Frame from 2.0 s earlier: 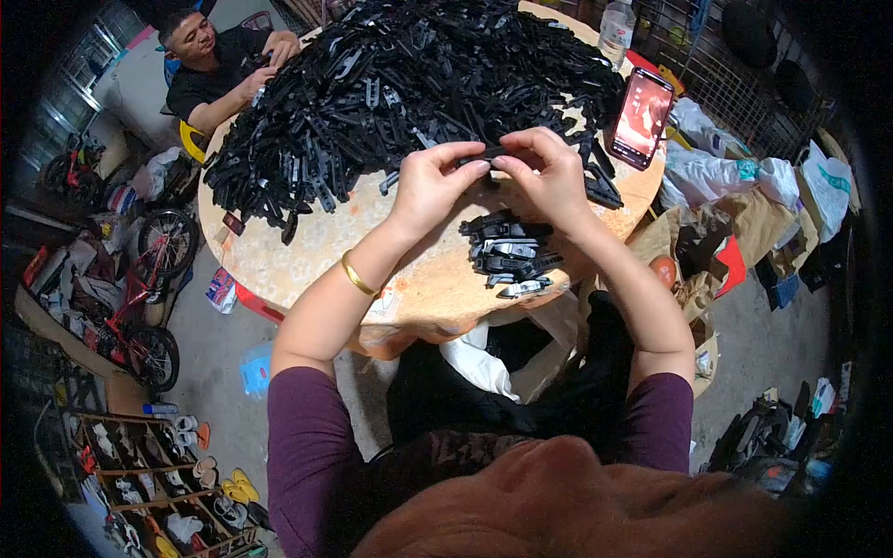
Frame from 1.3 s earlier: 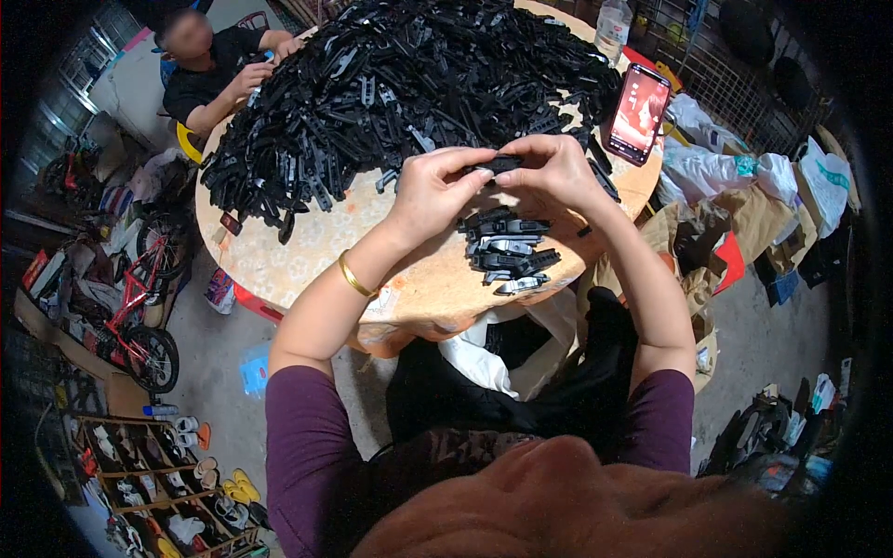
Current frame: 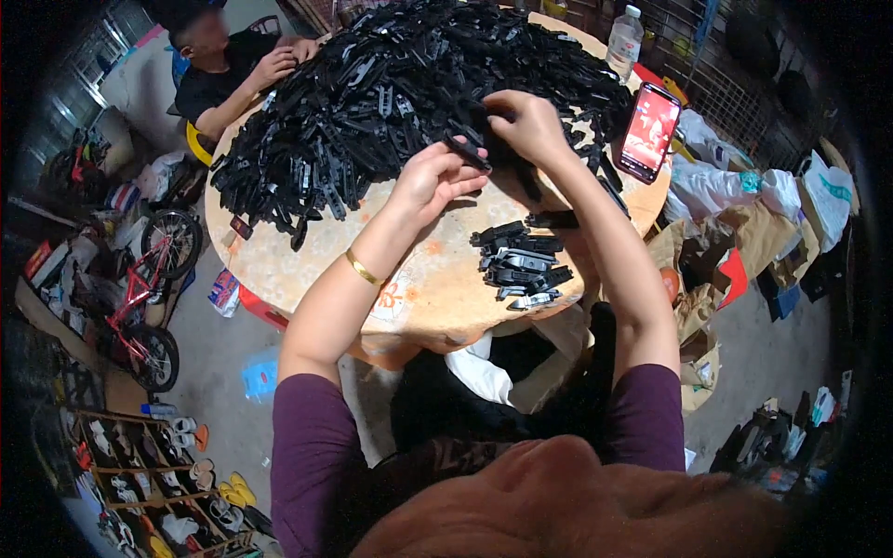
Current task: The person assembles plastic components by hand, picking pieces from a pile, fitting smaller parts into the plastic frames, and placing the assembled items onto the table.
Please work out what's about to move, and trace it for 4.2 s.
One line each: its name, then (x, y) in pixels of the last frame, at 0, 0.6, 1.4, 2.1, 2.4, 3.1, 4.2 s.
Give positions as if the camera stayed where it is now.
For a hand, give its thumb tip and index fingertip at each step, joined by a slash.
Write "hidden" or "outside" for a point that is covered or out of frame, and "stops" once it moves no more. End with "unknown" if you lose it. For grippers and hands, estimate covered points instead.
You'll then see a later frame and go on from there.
black plastic clip frame: (467, 153) (488, 178) (498, 176) (511, 207) hidden hidden hidden
left hand: (458, 144)/(469, 140) (502, 183)/(505, 173) (503, 188)/(501, 164) (512, 218)/(520, 189) (479, 298)/(530, 214) (521, 350)/(559, 321) (535, 287)/(544, 260)
right hand: (492, 118)/(487, 100) (504, 183)/(498, 141) (519, 182)/(514, 168) (537, 222)/(537, 203) (546, 321)/(541, 233) (578, 346)/(579, 322) (564, 66)/(585, 59)

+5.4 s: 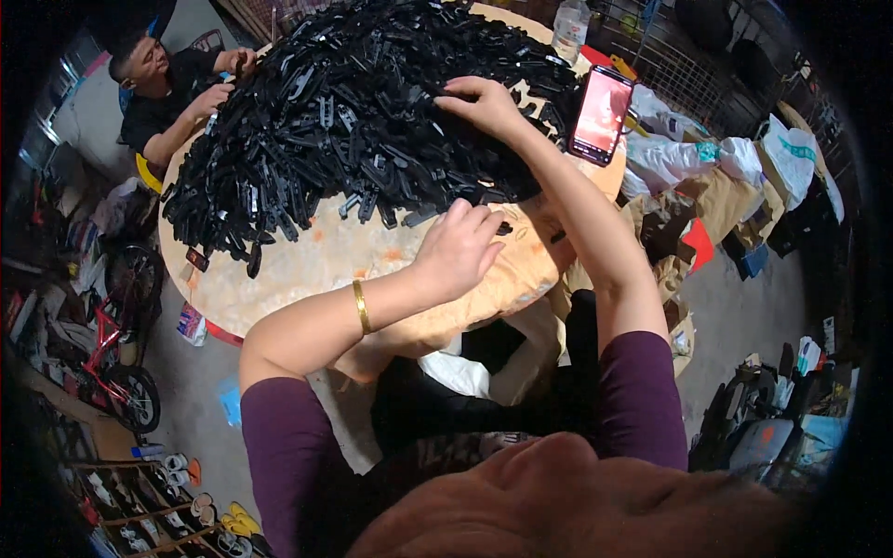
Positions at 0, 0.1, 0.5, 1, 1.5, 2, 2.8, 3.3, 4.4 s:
black plastic clip frame: (502, 227) (498, 235) (489, 247) (478, 197) (493, 226) (493, 228) (506, 249) (510, 290) (510, 290)
left hand: (496, 247)/(500, 219) (487, 241)/(492, 217) (470, 243)/(477, 230) (456, 174)/(472, 178) (476, 210)/(483, 221) (484, 244)/(481, 215) (491, 258)/(497, 234) (473, 207)/(475, 189) (461, 207)/(471, 199)
right hand: (437, 103)/(444, 89) (442, 100)/(449, 84) (518, 209)/(531, 201) (517, 239)/(509, 225) (498, 227)/(501, 212) (496, 239)/(497, 225) (510, 261)/(515, 237) (539, 189)/(541, 177) (499, 221)/(493, 201)

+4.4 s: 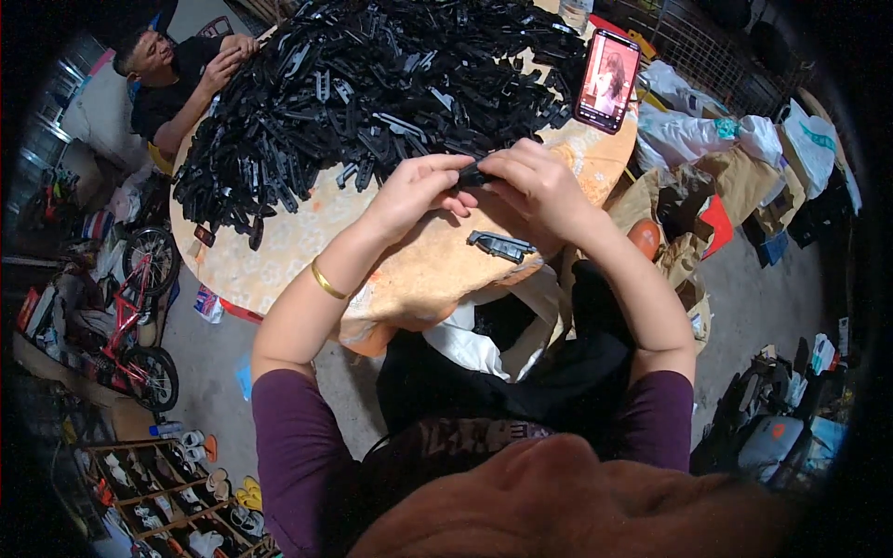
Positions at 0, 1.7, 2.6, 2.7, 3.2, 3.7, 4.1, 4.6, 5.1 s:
black plastic clip frame: (472, 174) (484, 243) stops
black plastic clip frame: hidden (480, 187) (463, 186) (470, 185) (458, 180) (465, 177) (476, 190) (467, 228) (467, 228)
left hand: (457, 173)/(470, 165) (482, 202)/(485, 176) (469, 194)/(480, 178) (470, 193)/(483, 180) (456, 189)/(473, 168) (469, 184)/(473, 155) (465, 188)/(474, 158) (396, 142)/(408, 122) (443, 164)/(443, 127)
right hand: (497, 186)/(489, 165) (542, 130)/(540, 107) (475, 200)/(478, 179) (485, 203)/(479, 178) (479, 187)/(473, 168) (483, 190)/(478, 150) (492, 212)/(489, 194) (479, 155)/(481, 140) (476, 162)/(460, 147)

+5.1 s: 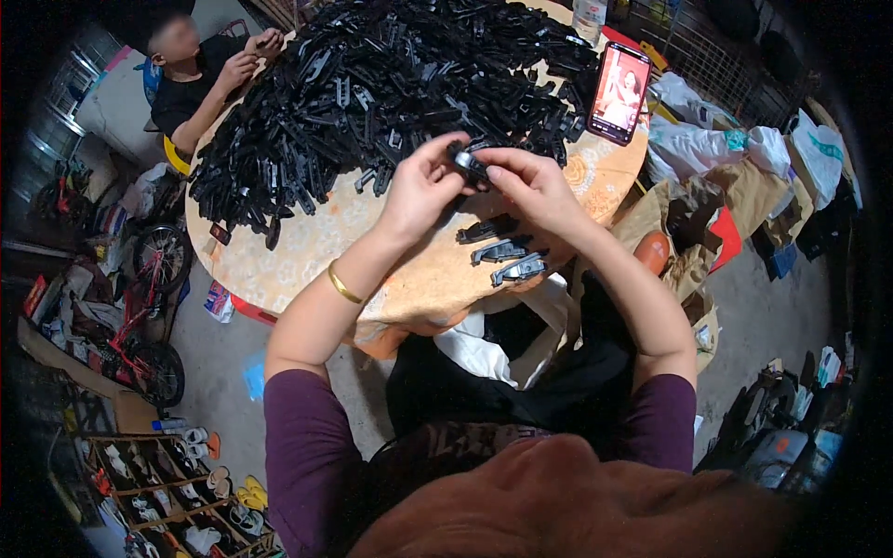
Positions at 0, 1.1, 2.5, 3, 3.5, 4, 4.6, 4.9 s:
black plastic clip frame: (465, 166) (487, 208) hidden hidden hidden hidden hidden hidden
black plastic clip frame: hidden (472, 172) (474, 171) (482, 183) (479, 217) stops
black plastic clip frame: hidden hidden hidden hidden hidden (444, 161) (467, 169) (469, 167)
left hand: (460, 171)/(460, 136) (465, 184)/(455, 171) (463, 167)/(476, 159) (481, 192)/(484, 164) (438, 154)/(443, 133) (461, 166)/(457, 148) (463, 176)/(465, 152) (471, 179)/(468, 147)
right hand: (492, 170)/(477, 155) (501, 219)/(506, 201) (485, 188)/(496, 170) (494, 201)/(490, 183) (523, 120)/(511, 103) (486, 154)/(487, 114) (486, 169)/(485, 168) (485, 172)/(497, 152)

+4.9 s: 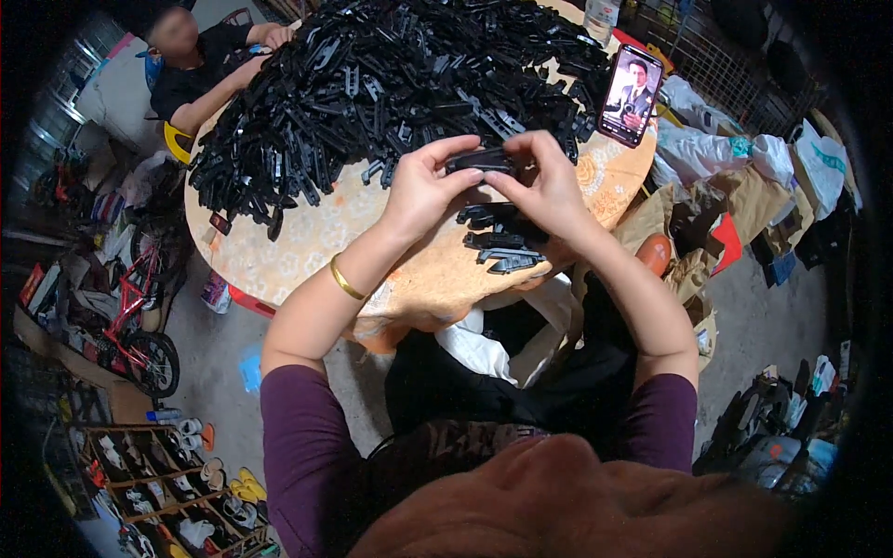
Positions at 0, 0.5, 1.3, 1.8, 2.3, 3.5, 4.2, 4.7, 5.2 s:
black plastic clip frame: (480, 162) (488, 189) (488, 221) (488, 221) hidden hidden hidden hidden hidden
black plastic clip frame: hidden hidden (471, 163) (476, 168) (488, 165) (466, 223) stops
black plastic clip frame: hidden hidden hidden hidden hidden (426, 138) (485, 164) (482, 167) (488, 198)
left hand: (482, 174)/(479, 142) (489, 197)/(495, 173) (473, 172)/(461, 150) (478, 173)/(481, 149) (486, 173)/(489, 152) (455, 190)/(451, 178) (458, 145)/(480, 153) (482, 172)/(485, 147) (483, 186)/(482, 180)
right hand: (495, 167)/(507, 148) (512, 171)/(508, 150) (541, 105)/(544, 101) (496, 176)/(483, 152) (494, 176)/(507, 142) (507, 165)/(509, 142) (492, 174)/(493, 151) (493, 183)/(492, 153) (523, 142)/(522, 123)

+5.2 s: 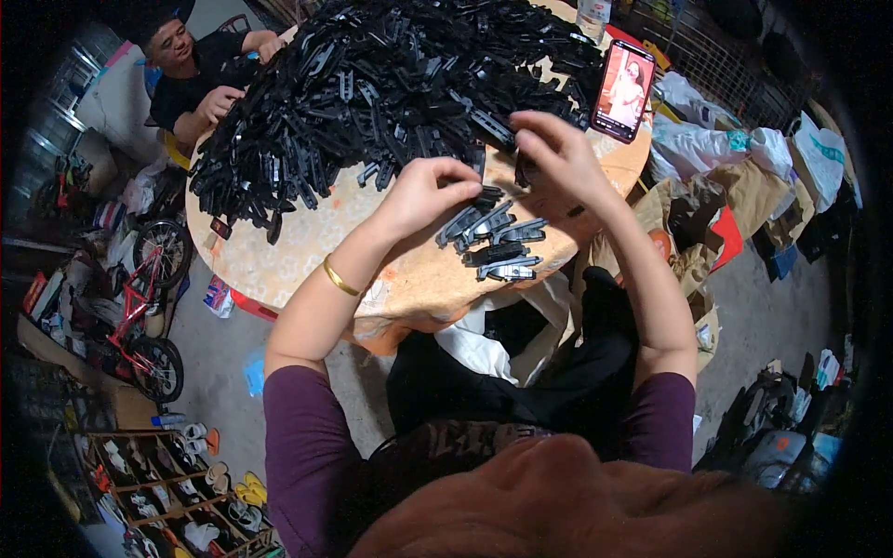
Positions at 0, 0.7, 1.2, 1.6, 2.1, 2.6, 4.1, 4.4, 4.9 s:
black plastic clip frame: hidden (465, 177) (460, 177) (462, 166) (473, 166) (478, 173) (471, 208) stops
left hand: (477, 186)/(476, 181) (471, 189)/(467, 172) (461, 171)/(459, 146) (452, 161)/(448, 146) (456, 155)/(470, 151) (473, 172)/(481, 151) (464, 163)/(465, 153) (455, 161)/(458, 155) (459, 163)/(471, 154)
right hand: (516, 142)/(515, 123) (508, 140)/(515, 131) (489, 177)/(496, 161) (489, 184)/(480, 166) (497, 179)/(487, 155) (488, 182)/(487, 159) (527, 160)/(514, 132) (506, 156)/(501, 128) (489, 167)/(487, 149)

